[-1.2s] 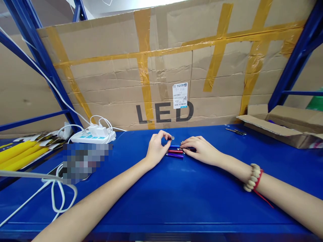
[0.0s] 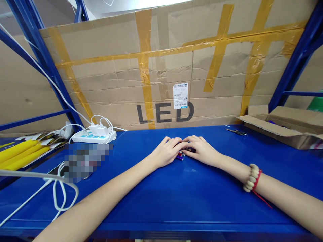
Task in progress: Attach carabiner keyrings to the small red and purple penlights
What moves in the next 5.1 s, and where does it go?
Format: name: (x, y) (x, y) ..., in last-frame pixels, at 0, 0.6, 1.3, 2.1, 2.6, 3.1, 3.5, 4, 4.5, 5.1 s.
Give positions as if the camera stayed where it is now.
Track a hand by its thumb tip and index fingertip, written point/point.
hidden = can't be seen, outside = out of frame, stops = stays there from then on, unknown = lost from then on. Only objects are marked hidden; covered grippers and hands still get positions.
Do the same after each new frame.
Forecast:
left hand: (179, 148)/(187, 144) (176, 142)/(181, 130) (180, 145)/(179, 144) (178, 143)/(179, 144) (178, 144)/(179, 144) (178, 144)/(178, 143) (176, 143)/(179, 143) (178, 144)/(179, 141) (179, 145)/(179, 145) (167, 143)/(177, 141)
right hand: (182, 151)/(179, 150) (183, 150)/(182, 151) (186, 140)/(185, 138) (183, 146)/(181, 142) (183, 144)/(181, 143) (184, 144)/(183, 143) (183, 145)/(181, 143) (181, 147)/(180, 142) (182, 145)/(183, 145) (186, 143)/(183, 142)

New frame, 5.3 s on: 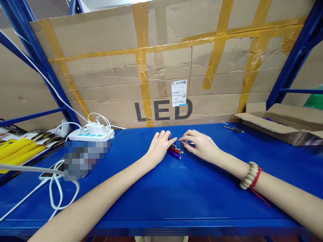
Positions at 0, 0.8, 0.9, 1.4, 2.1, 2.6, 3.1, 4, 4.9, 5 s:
small red penlight: (170, 139) (171, 139) (171, 138) (172, 136) (173, 137) (177, 141) (175, 140) (169, 138) (174, 138) (174, 138)
left hand: (169, 141)/(176, 138) (168, 139)/(169, 140) (168, 139)/(169, 140) (173, 136)/(170, 141) (175, 139)/(175, 138) (178, 143)/(179, 144) (176, 142)/(178, 141) (170, 141)/(175, 141) (174, 140)/(174, 138) (175, 141)/(175, 138)
right hand: (185, 142)/(180, 142) (181, 144)/(180, 145) (181, 146)/(182, 147) (183, 147)/(182, 148) (181, 147)/(183, 147) (183, 141)/(179, 140) (181, 143)/(182, 139) (184, 140)/(182, 142) (182, 148)/(179, 147) (182, 148)/(179, 147)

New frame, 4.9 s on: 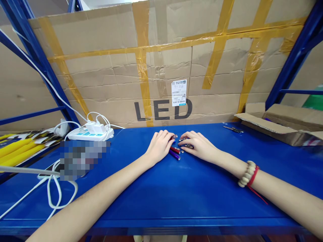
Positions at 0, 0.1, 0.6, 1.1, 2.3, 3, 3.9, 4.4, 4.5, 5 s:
right hand: (182, 147)/(179, 146) (182, 148)/(179, 146) (183, 146)/(182, 146) (181, 142)/(181, 143) (180, 142)/(180, 142) (181, 142)/(180, 132) (182, 146)/(182, 147) (182, 147)/(183, 148) (181, 145)/(182, 146) (182, 140)/(180, 139)

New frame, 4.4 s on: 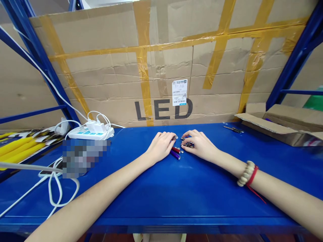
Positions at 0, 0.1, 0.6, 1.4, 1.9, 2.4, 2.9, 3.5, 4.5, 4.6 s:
right hand: (182, 146)/(183, 147) (182, 144)/(182, 145) (182, 139)/(180, 139) (180, 147)/(181, 137) (180, 147)/(181, 140) (181, 148)/(180, 146) stops

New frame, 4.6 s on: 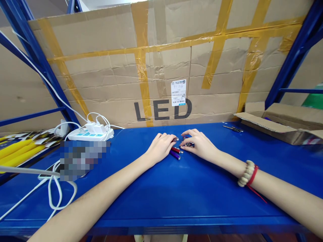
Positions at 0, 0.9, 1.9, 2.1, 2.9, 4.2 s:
right hand: (182, 147)/(181, 147) (182, 138)/(179, 138) (187, 133)/(182, 131) (187, 135)/(183, 133) (180, 146)/(176, 142) (178, 149)/(172, 147)

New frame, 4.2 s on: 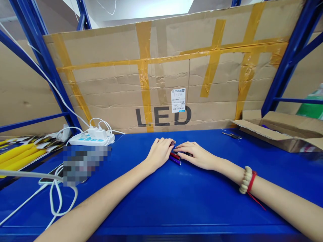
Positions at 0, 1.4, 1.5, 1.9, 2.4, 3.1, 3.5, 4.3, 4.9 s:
right hand: (179, 155)/(172, 153) (179, 153)/(175, 153) (179, 152)/(175, 151) (180, 152)/(175, 150) (183, 150)/(178, 150) (183, 151)/(182, 151) (183, 152)/(180, 152) (182, 153)/(184, 154) (183, 152)/(184, 154)

